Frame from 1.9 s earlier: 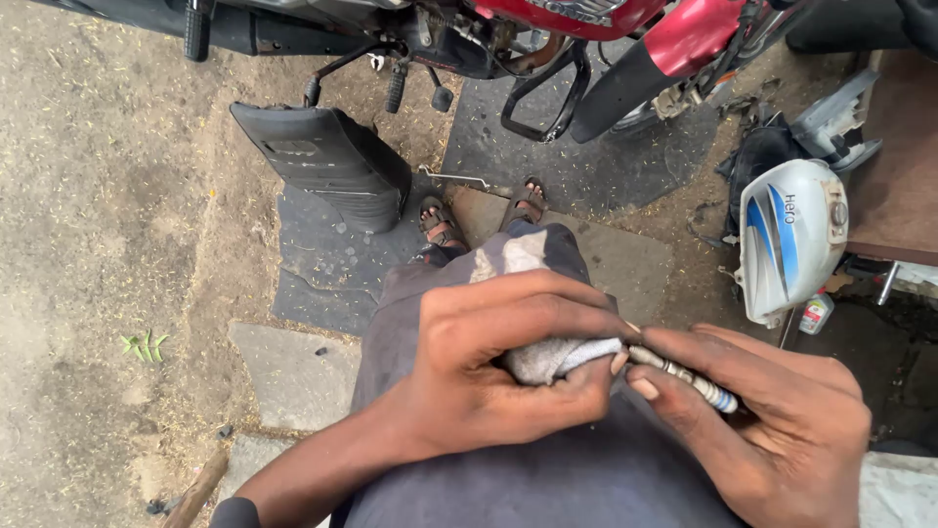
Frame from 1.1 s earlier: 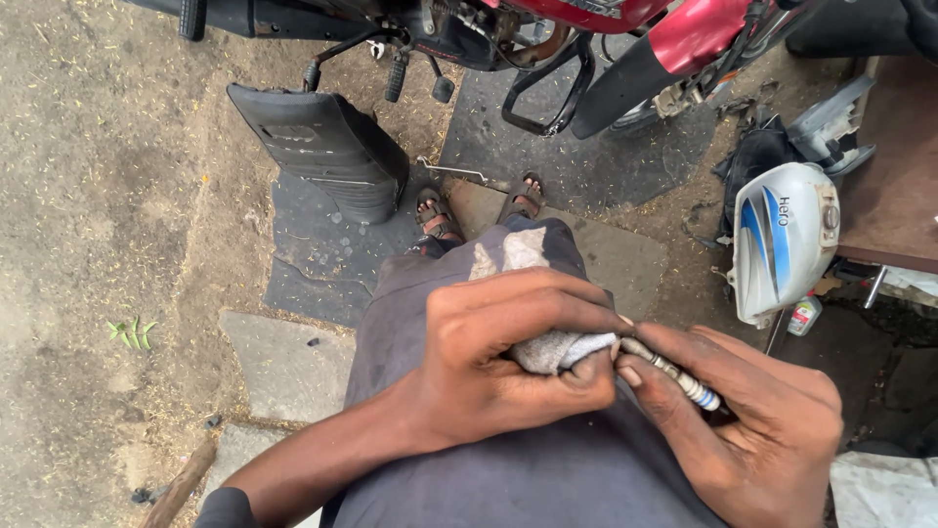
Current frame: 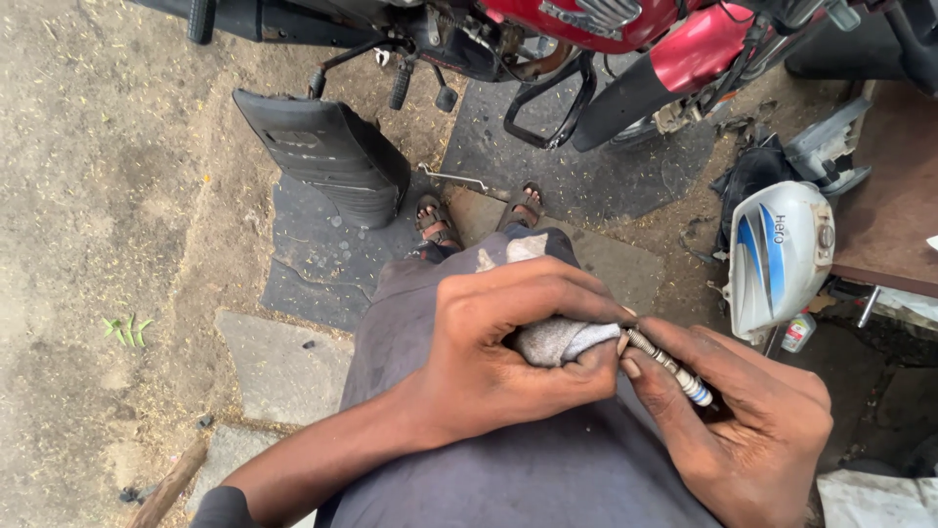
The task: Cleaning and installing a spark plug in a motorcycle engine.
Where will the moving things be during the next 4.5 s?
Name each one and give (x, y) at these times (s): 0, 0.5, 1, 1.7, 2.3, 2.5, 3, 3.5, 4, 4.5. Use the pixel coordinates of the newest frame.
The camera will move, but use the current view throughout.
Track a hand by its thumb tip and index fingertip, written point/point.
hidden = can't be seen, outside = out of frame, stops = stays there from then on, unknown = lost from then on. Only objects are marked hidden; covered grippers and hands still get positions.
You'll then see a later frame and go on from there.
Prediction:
spark plug: (668, 365) (682, 282) (634, 260) (526, 186) (508, 160) (507, 159) (507, 156) (505, 156) (512, 172) (492, 173)
grey cleaning rag: (561, 342) outside outside hidden hidden hidden hidden hidden hidden hidden
pink spark plug cap: hidden hidden hidden (485, 102) (459, 82) (456, 78) (483, 72) stops
left hand: (611, 351)/(612, 307) outside outside (485, 146)/(474, 124) (454, 108)/(438, 100) (452, 113)/(434, 107) (470, 128)/(465, 120) (479, 112)/(469, 77) (501, 187)/(497, 172) (498, 182)/(496, 167)
right hand: (639, 360)/(657, 312) (671, 299)/(675, 266) (631, 283)/(635, 245) (536, 194)/(526, 176) (515, 165)/(509, 144) (509, 168)/(504, 149) (504, 166)/(505, 148) (504, 162)/(503, 145) (511, 173)/(517, 146) (513, 159)/(517, 132)

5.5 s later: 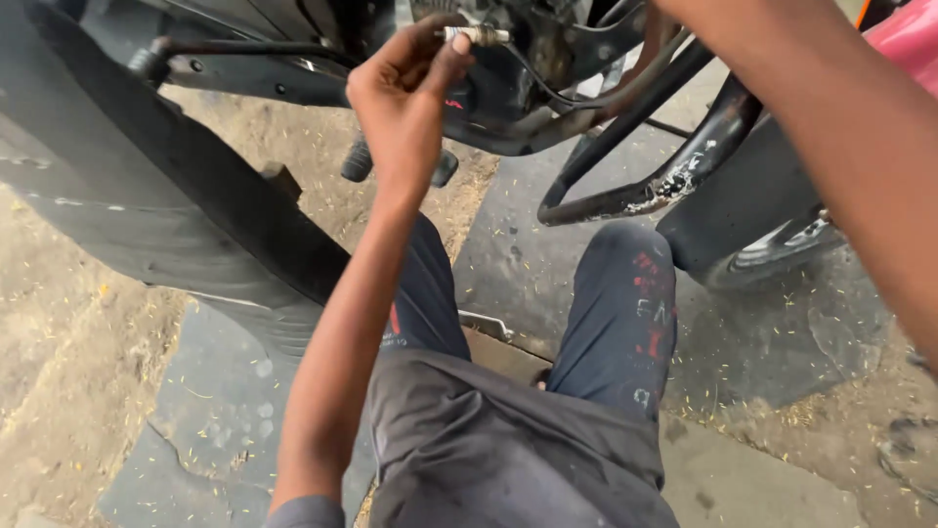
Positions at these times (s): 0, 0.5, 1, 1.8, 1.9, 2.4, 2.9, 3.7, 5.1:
spark plug: (476, 35) hidden hidden outside outside outside hidden hidden outside
left hand: (460, 51)/(450, 30) (539, 9)/outside (533, 1)/outside outside outside outside outside outside (530, 2)/outside
right hand: (613, 42)/(634, 24) (645, 13)/outside (642, 3)/outside (643, 13)/outside (641, 12)/outside (641, 11)/outside (645, 14)/outside (635, 7)/outside (629, 16)/outside

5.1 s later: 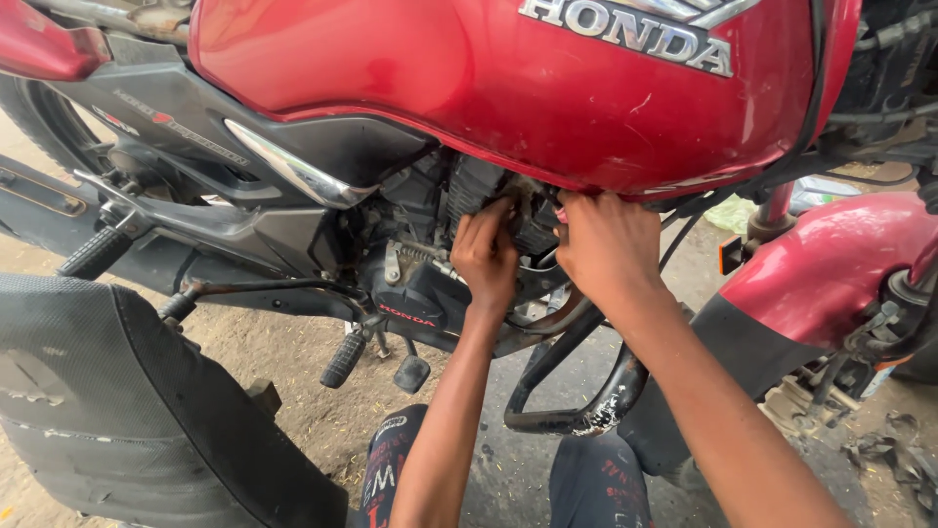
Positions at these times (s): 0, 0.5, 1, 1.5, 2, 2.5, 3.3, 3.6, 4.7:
spark plug: (511, 214) (515, 206) (513, 208) (519, 208) (518, 213) hidden hidden hidden (500, 198)
pink spark plug cap: (561, 216) (566, 215) (565, 216) (568, 215) (569, 216) (518, 235) (442, 235) (442, 235) (421, 228)
left hand: (497, 220)/(507, 197) (514, 215)/(505, 202) (504, 222)/(509, 199) (514, 213)/(514, 197) (510, 222)/(514, 200) (538, 264)/(498, 228) (437, 352)/(433, 340) (438, 356)/(434, 342) (427, 249)/(403, 222)
right hand: (568, 233)/(568, 205) (568, 234)/(572, 212) (569, 231)/(573, 211) (573, 232)/(577, 210) (574, 235)/(578, 212) (537, 232)/(522, 204) (505, 207)/(508, 200) (512, 207)/(525, 204) (506, 212)/(517, 198)

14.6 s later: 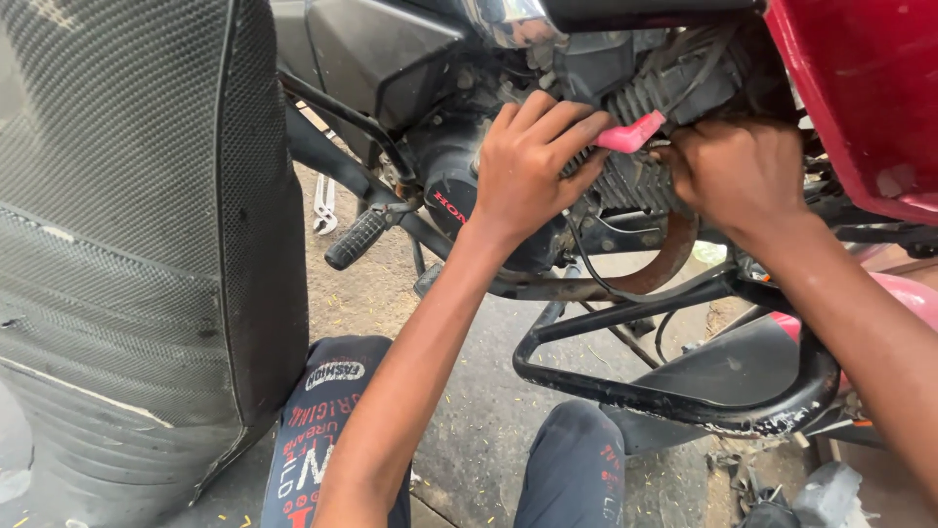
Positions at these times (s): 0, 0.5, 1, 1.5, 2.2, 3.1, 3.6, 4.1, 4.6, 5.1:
pink spark plug cap: (632, 133) (637, 139) (633, 140) (639, 143) (652, 148) stops
left hand: (599, 161)/(605, 119) (603, 165)/(610, 124) (603, 164)/(609, 126) (606, 169)/(613, 127) (625, 168)/(630, 135) (623, 172)/(628, 139) stops
right hand: (664, 160)/(684, 153) (676, 164)/(688, 155) (671, 166)/(683, 159) (669, 169)/(685, 162) (687, 184)/(686, 170) (686, 190)/(683, 175) (678, 179)/(689, 174) (674, 181)/(691, 173) (676, 184)/(687, 174) (682, 184)/(687, 170)

